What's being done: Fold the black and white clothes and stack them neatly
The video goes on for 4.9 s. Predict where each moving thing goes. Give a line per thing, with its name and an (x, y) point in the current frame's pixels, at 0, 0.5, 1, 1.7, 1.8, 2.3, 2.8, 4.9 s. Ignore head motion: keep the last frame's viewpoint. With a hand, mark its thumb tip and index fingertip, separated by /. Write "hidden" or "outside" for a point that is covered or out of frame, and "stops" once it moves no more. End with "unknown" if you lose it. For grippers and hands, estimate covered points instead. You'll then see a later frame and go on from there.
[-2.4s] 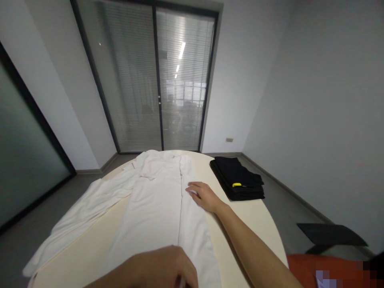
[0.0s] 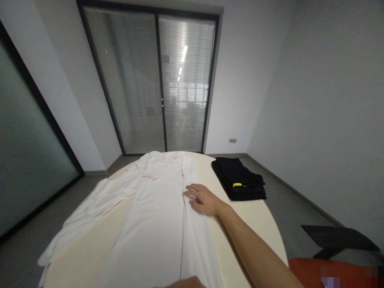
white shirt: (169, 214) (163, 211) (163, 211) (163, 211) (163, 211) (163, 211) (158, 206) (167, 197)
right hand: (192, 204)/(184, 195) (184, 212)/(181, 192) (167, 237)/(163, 209) outside/(140, 281) outside/(141, 280) (162, 210)/(158, 196) (159, 177)/(158, 175) unknown

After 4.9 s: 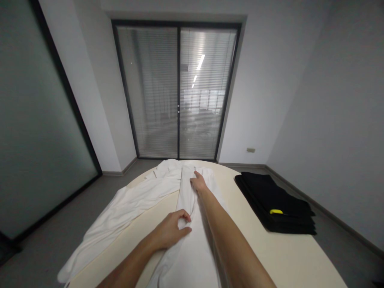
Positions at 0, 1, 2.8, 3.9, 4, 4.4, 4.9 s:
white shirt: (194, 222) (206, 240) (208, 248) (212, 244) stops
left hand: (188, 228)/(190, 223) (189, 267)/(184, 253) (186, 233)/(190, 228) (196, 241)/(203, 230) (196, 238)/(204, 231) (197, 231)/(200, 232) (196, 243)/(202, 225)

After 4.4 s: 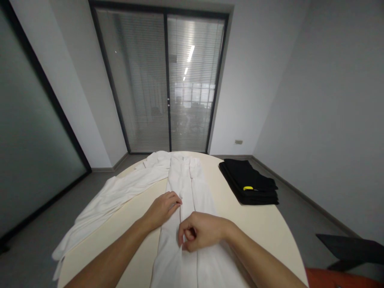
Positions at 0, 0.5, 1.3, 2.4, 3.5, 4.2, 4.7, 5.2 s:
left hand: (180, 205)/(182, 206) (179, 215)/(185, 201) (179, 221)/(187, 217) (184, 256)/(192, 249) (187, 283)/(190, 280) outside outside/(211, 241) (201, 246)/(202, 247)
right hand: (186, 252)/(179, 247) (186, 283)/(178, 271) (198, 272)/(186, 267) (205, 246)/(198, 245) (186, 181)/(186, 179) (189, 184)/(184, 178) (195, 197)/(193, 189) (195, 196)/(190, 189)

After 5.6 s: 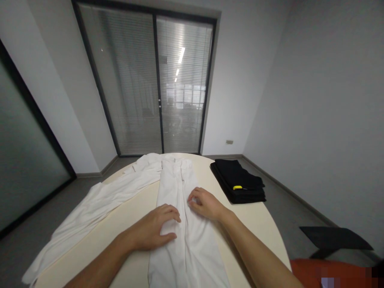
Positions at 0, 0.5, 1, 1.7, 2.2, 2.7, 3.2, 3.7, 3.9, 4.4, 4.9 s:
white shirt: (184, 214) (183, 216) (183, 215) (182, 212) (181, 211) (181, 211) (183, 224) (181, 212) (181, 213) (185, 232) (186, 235)
left hand: (174, 238)/(181, 225) (171, 224)/(178, 211) (170, 225)/(177, 214) (176, 224)/(180, 211) (174, 210)/(174, 209) (172, 210)/(173, 207) (169, 239)/(174, 228) (171, 204)/(170, 191) (170, 214)/(171, 197) (173, 214)/(176, 200) (169, 222)/(174, 207)
right hand: (191, 205)/(188, 202) (190, 215)/(188, 209) outside (185, 223)/(188, 220) (209, 244)/(191, 200) (200, 212)/(198, 208) (208, 249)/(199, 230) (198, 200)/(193, 192) (199, 211)/(191, 197) (202, 215)/(194, 202) (200, 216)/(195, 205)

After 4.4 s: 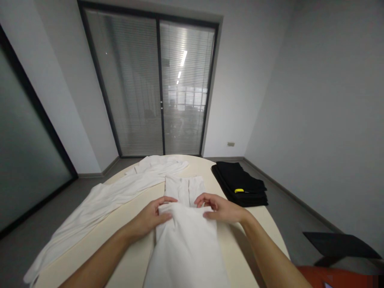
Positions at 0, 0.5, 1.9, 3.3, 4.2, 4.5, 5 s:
left hand: (174, 216)/(177, 202) (170, 224)/(175, 209) (175, 207)/(176, 202) (175, 223)/(181, 216) (171, 202)/(171, 194) (169, 209)/(168, 193) (168, 203)/(164, 191)
right hand: (203, 217)/(195, 205) (201, 219)/(196, 208) (200, 218)/(194, 205) (198, 231)/(198, 223) (197, 198)/(198, 200) (199, 205)/(198, 196) (203, 200)/(199, 190)

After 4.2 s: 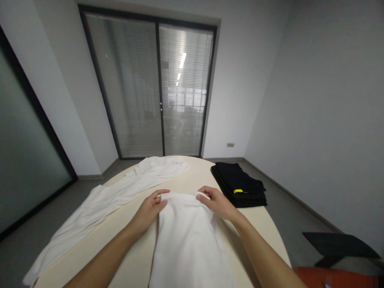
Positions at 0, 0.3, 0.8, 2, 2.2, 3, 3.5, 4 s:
right hand: (196, 199)/(197, 200) (199, 206)/(197, 196) (202, 201)/(198, 191) (201, 193)/(199, 186) (201, 197)/(198, 187) (191, 202)/(192, 192) (204, 194)/(204, 195) (203, 190)/(207, 192)

